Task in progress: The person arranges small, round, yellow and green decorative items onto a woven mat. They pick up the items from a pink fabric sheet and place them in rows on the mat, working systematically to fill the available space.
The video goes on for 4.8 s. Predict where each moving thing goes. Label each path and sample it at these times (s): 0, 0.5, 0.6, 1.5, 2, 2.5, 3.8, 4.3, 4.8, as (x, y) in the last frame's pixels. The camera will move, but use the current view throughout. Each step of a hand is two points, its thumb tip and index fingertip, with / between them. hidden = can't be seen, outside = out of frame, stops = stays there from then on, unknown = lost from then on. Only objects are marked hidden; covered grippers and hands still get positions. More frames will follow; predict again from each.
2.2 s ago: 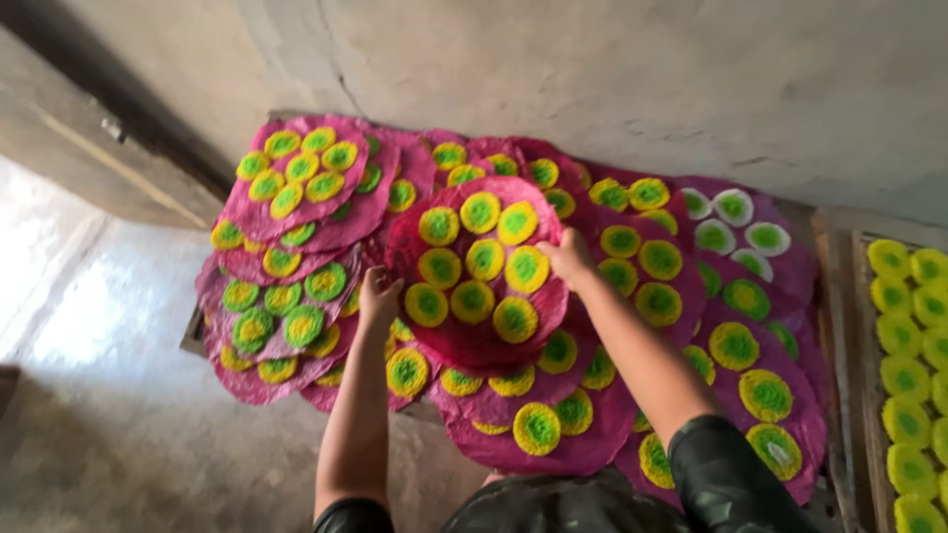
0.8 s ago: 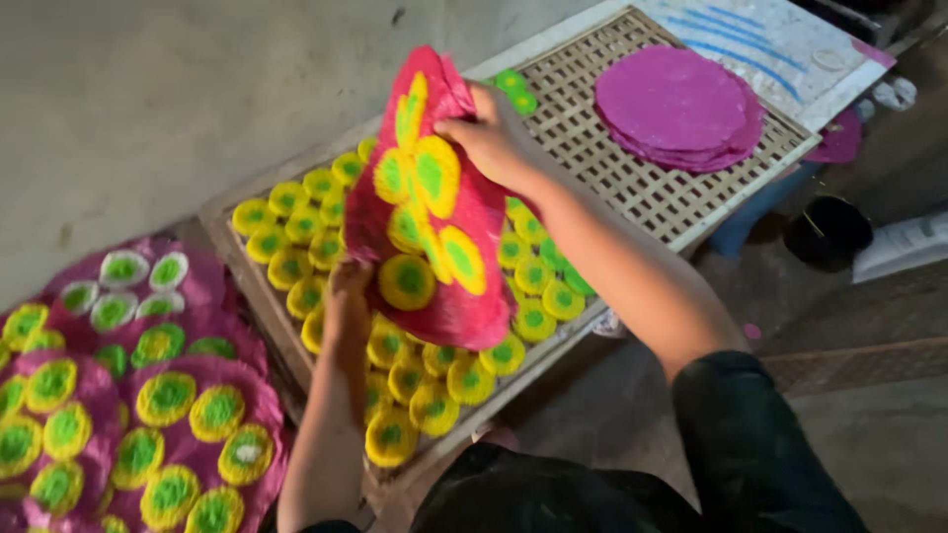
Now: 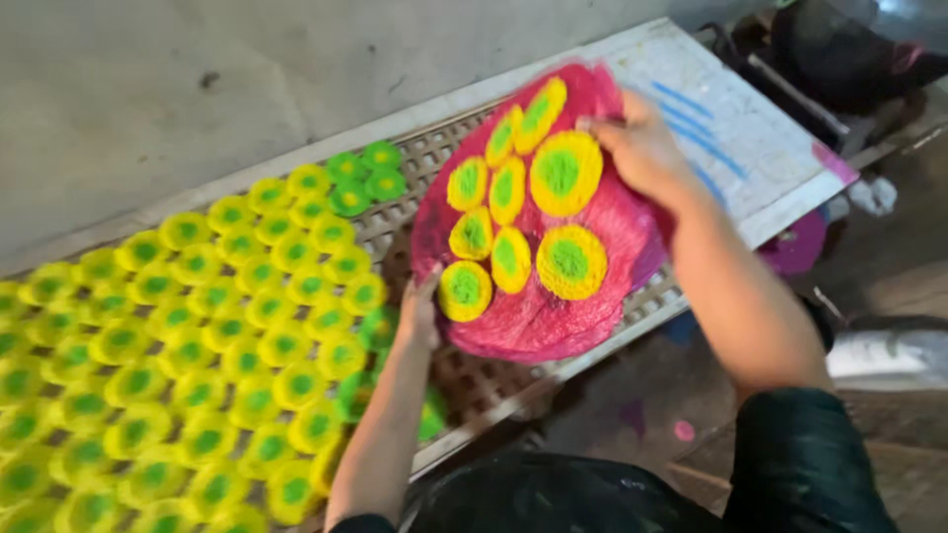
dark pink round sheet: (530, 219) (518, 290) (517, 291) (524, 295) (512, 303) (534, 278) (693, 199) (673, 215) (600, 224)
stack of magenta round sheets: (649, 252) (581, 207) (576, 213) (621, 177) (717, 13) (667, 110) stops
yellow and green disc: (467, 182) (492, 231) (493, 232) (511, 229) (495, 233) (530, 212) (722, 133) (693, 145) (593, 159)
yellow and green disc: (504, 136) (529, 215) (529, 217) (540, 216) (521, 221) (552, 201) (749, 139) (724, 152) (621, 159)
yellow and green disc: (541, 113) (575, 224) (574, 225) (584, 224) (559, 233) (591, 213) (796, 147) (767, 168) (667, 167)
yellow and green disc: (471, 234) (475, 289) (475, 290) (471, 297) (451, 306) (471, 288) (641, 187) (626, 206) (543, 231)
yellow and green disc: (507, 190) (529, 267) (528, 268) (532, 270) (516, 275) (537, 257) (695, 184) (680, 205) (598, 217)
yellow and green disc: (564, 172) (569, 279) (568, 281) (558, 288) (533, 297) (550, 282) (715, 214) (704, 237) (626, 239)
yellow and green disc: (464, 290) (472, 333) (472, 333) (473, 338) (455, 351) (476, 330) (629, 204) (613, 237) (546, 266)
yellow and green disc: (510, 259) (520, 316) (520, 315) (519, 321) (500, 330) (520, 311) (668, 212) (654, 241) (584, 263)
yellow and green disc: (570, 262) (568, 326) (567, 326) (567, 331) (544, 341) (562, 324) (701, 244) (691, 269) (626, 279)
left hand: (439, 262)/(442, 250) (470, 296)/(453, 285) (470, 297)/(453, 284) (490, 296)/(468, 291) (484, 324)/(457, 337) (553, 312)/(500, 306) (717, 184)/(674, 157) (642, 201)/(627, 195) (561, 224)/(545, 223)
right hand: (583, 122)/(579, 102) (645, 242)/(688, 229) (629, 247)/(681, 234) (707, 138)/(695, 133) outside (651, 201)/(648, 181) (775, 198)/(770, 172) (769, 190)/(767, 191) (724, 151)/(726, 150)

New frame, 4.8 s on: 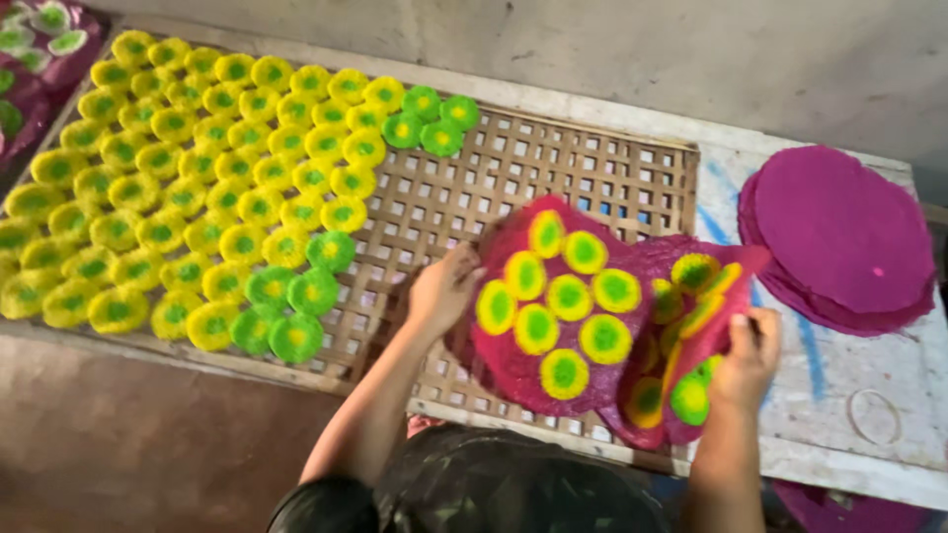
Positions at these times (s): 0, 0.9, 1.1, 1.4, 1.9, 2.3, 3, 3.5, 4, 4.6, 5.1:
dark pink round sheet: (560, 303) (426, 288) stops
dark pink round sheet: (684, 341) (662, 330) stops
yellow and green disc: (547, 232) (410, 229) (411, 228) (397, 221) (341, 171) (402, 172) (417, 154) (425, 159) stops
yellow and green disc: (584, 252) (447, 230) (449, 225) (482, 194) (389, 157) stops
yellow and green disc: (616, 290) (520, 248) (503, 241) (470, 226) (470, 226) (470, 226) (470, 226) (470, 226) (470, 226) (470, 226) (483, 250)
yellow and green disc: (524, 274) (414, 290) (414, 290) (414, 290) (414, 290) (414, 290) (407, 280) (472, 256) (494, 123) (486, 114) (486, 114)
yellow and green disc: (569, 296) (456, 288) (456, 288) (456, 288) (456, 288) (456, 288) (456, 288) (456, 288) (456, 287) (489, 284) (529, 131)
yellow and green disc: (604, 339) (477, 305) stops
yellow and green disc: (496, 306) (356, 300) stops
yellow and green disc: (535, 329) (411, 312) stops
yellow and green disc: (563, 373) (444, 344) stops
left hand: (483, 273)/(473, 262) (405, 229)/(404, 206) (402, 229)/(404, 209) (392, 219)/(388, 212) (338, 172)/(328, 165) (393, 171)/(382, 150) (377, 253)/(375, 237) (434, 218)/(431, 211) (435, 266)/(441, 245) (480, 269)/(474, 259) (472, 262)/(476, 238)
right hand: (742, 322)/(745, 322) (442, 252)/(449, 234) (448, 246)/(451, 230) (488, 179)/(484, 181) (393, 155)/(400, 140) (425, 162)/(418, 165) (418, 157)/(425, 130) (466, 226)/(463, 221) (494, 115)/(496, 103) (492, 255)/(487, 262) (538, 129)/(539, 117)

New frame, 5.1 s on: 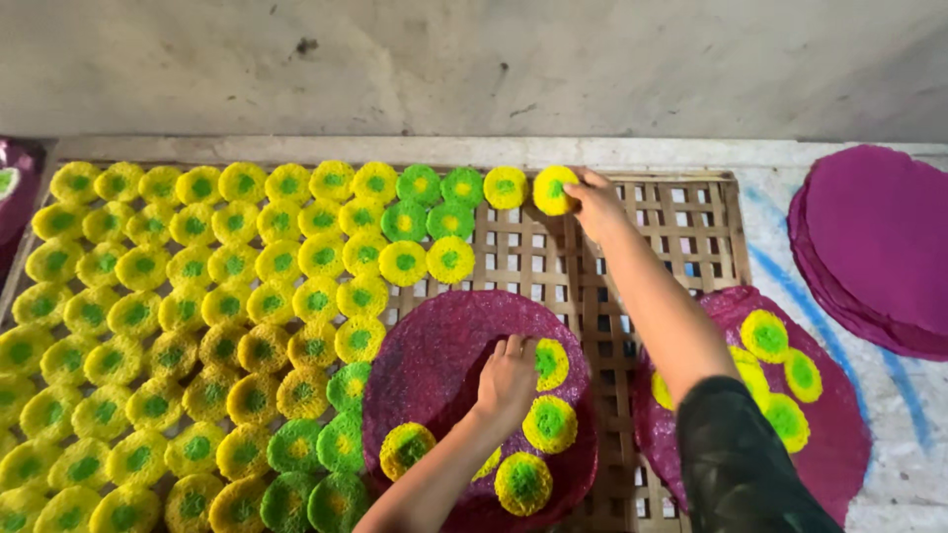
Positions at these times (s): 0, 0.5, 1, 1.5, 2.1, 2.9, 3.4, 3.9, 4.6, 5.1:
dark pink round sheet: (480, 409) (480, 409) (480, 409) (480, 409) (480, 409) (480, 409) (480, 409) (525, 347) (537, 344) (510, 363)
yellow and green disc: (547, 363) (585, 365) (601, 206) (579, 184) (591, 186) stops
yellow and green disc: (550, 423) (550, 423) (550, 423) (564, 435) (590, 286) (632, 183) stops
yellow and green disc: (407, 450) (407, 450) (407, 450) (407, 450) (407, 450) (407, 450) (407, 450) (407, 450) (527, 403) (709, 227)
yellow and green disc: (483, 457) (483, 457) (483, 457) (483, 457) (483, 457) (489, 460) (607, 372) (666, 180) (674, 185) (674, 185)
yellow and green disc: (523, 483) (523, 483) (523, 483) (523, 483) (523, 483) (523, 483) (523, 483) (523, 483) (523, 483) (590, 391)
left hand: (531, 370)/(530, 341) (582, 344)/(577, 336) (558, 296)/(557, 277) (562, 440)/(554, 411) (600, 288)/(587, 274) (493, 458)/(485, 433) (573, 344)/(570, 344) (466, 406)/(437, 376) (496, 387)/(498, 372) (448, 409)/(446, 395)
right hand: (566, 189)/(564, 172) (574, 245)/(578, 232) (620, 183)/(599, 188) (580, 189)/(589, 170) (627, 254)/(609, 271) (637, 187)/(655, 173) (596, 346)/(580, 332) (682, 171)/(687, 161) (584, 294)/(571, 304) (716, 227)/(718, 208)

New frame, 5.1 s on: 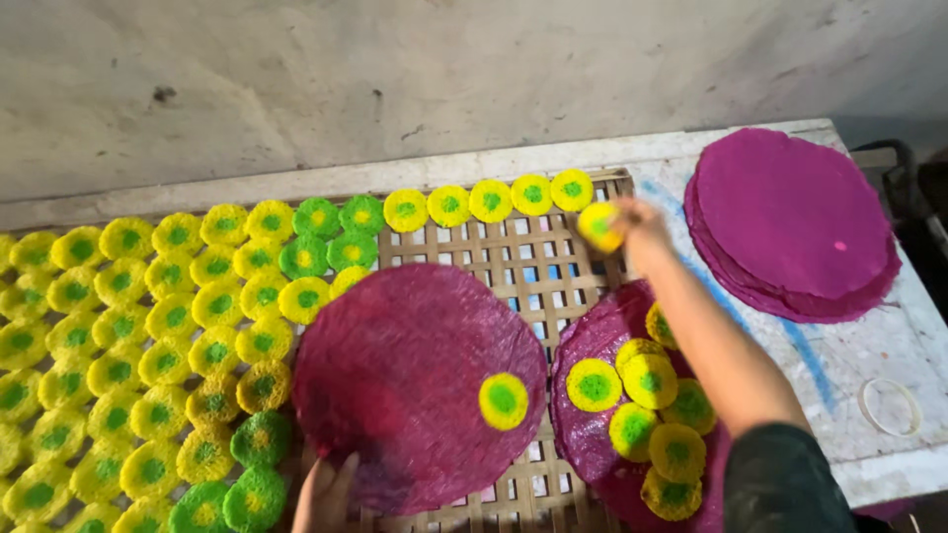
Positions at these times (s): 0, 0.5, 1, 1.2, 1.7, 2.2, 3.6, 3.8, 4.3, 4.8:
dark pink round sheet: (421, 385) (393, 423) (393, 423) (393, 423) (393, 423) (393, 423) (406, 447) (419, 439) (427, 439) (745, 290)
yellow and green disc: (600, 225) (606, 185) (600, 190) stops
yellow and green disc: (504, 401) (475, 455) (474, 462) (471, 471) (411, 321) (400, 239) (388, 261) stops
left hand: (360, 441)/(359, 427) (331, 471)/(312, 454) (457, 455)/(464, 430) (459, 477)/(463, 459) (413, 345)/(392, 317) (417, 375)/(405, 349) (391, 246)/(378, 231) (393, 241)/(375, 228) (381, 246)/(365, 230) (450, 336)/(447, 315)
right hand: (608, 224)/(608, 206) (620, 179)/(621, 159) (482, 405)/(462, 386) (479, 404)/(461, 387) (434, 295)/(426, 299) (407, 241)/(403, 217) (462, 458)/(472, 449) (481, 473)/(492, 465) (497, 458)/(510, 444) (891, 275)/(891, 268)

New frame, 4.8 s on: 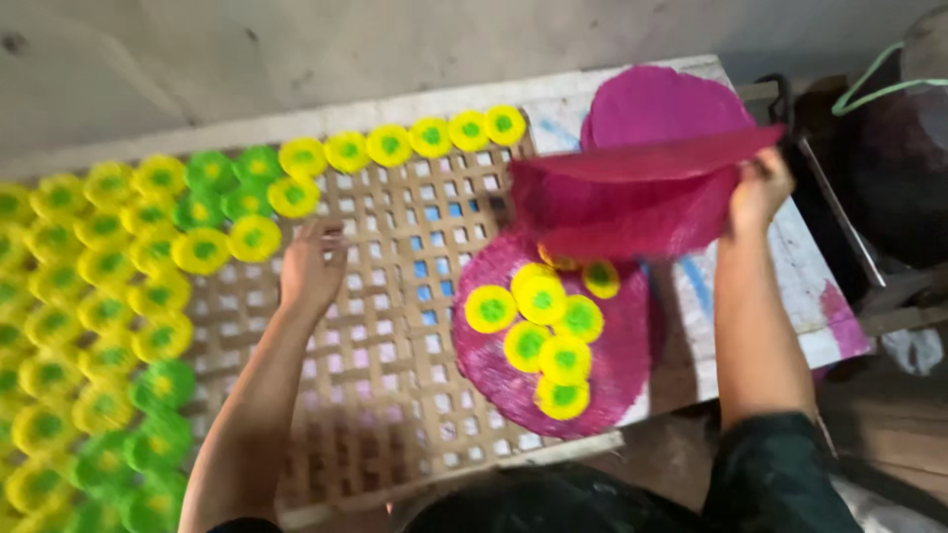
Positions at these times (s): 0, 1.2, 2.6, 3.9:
dark pink round sheet: (637, 192) (676, 159) stops
yellow and green disc: (490, 308) (443, 325) (356, 178) (363, 176)
yellow and green disc: (541, 299) (503, 257) (324, 187) (324, 187)
yellow and green disc: (557, 256) hidden hidden (558, 202)
yellow and green disc: (533, 278) (533, 278) hidden (503, 290)
left hand: (344, 248)/(341, 228) (428, 319)/(431, 315) (387, 267)/(378, 247) (491, 284)/(494, 274)
right hand: (746, 153)/(744, 145) (502, 256)/(498, 243) (366, 177)/(364, 169) (563, 183)/(558, 181)

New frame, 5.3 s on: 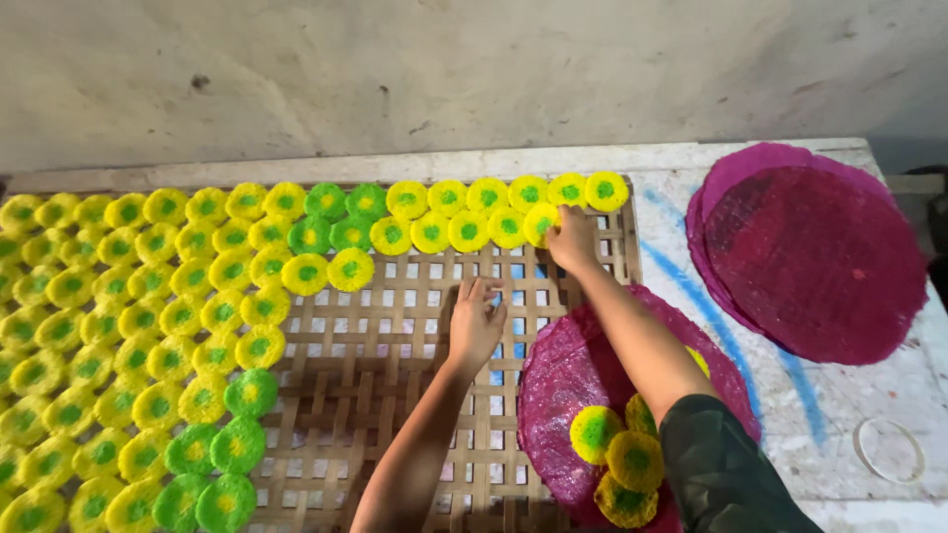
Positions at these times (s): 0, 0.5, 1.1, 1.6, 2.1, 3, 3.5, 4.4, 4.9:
yellow and green disc: (696, 363) (696, 363) (684, 359) (614, 238) (582, 223) stops
yellow and green disc: (595, 434) (595, 434) (591, 443) (498, 359) (502, 322) (615, 211) (613, 220) stops
yellow and green disc: (644, 415) (644, 415) (644, 415) (644, 415) (644, 415) (644, 415) (646, 419) (628, 409) (594, 318)
yellow and green disc: (635, 460) (635, 460) (635, 460) (635, 460) (635, 460) (635, 460) (626, 463) (420, 397) (356, 394)
left hand: (505, 305)/(501, 284) (580, 396)/(585, 365) (595, 448)/(600, 435) (498, 363)/(500, 355) (509, 325)/(502, 315) (582, 293)/(580, 270) (618, 477)/(624, 432) (401, 411)/(402, 395) (322, 409)/(324, 391)
right hand: (549, 230)/(555, 214) (628, 302)/(633, 280) (698, 373)/(702, 364) (626, 237)/(625, 223) (556, 250)/(558, 251) (621, 219)/(637, 200) (646, 407)/(655, 387) (612, 432)/(627, 416) (586, 326)/(597, 308)

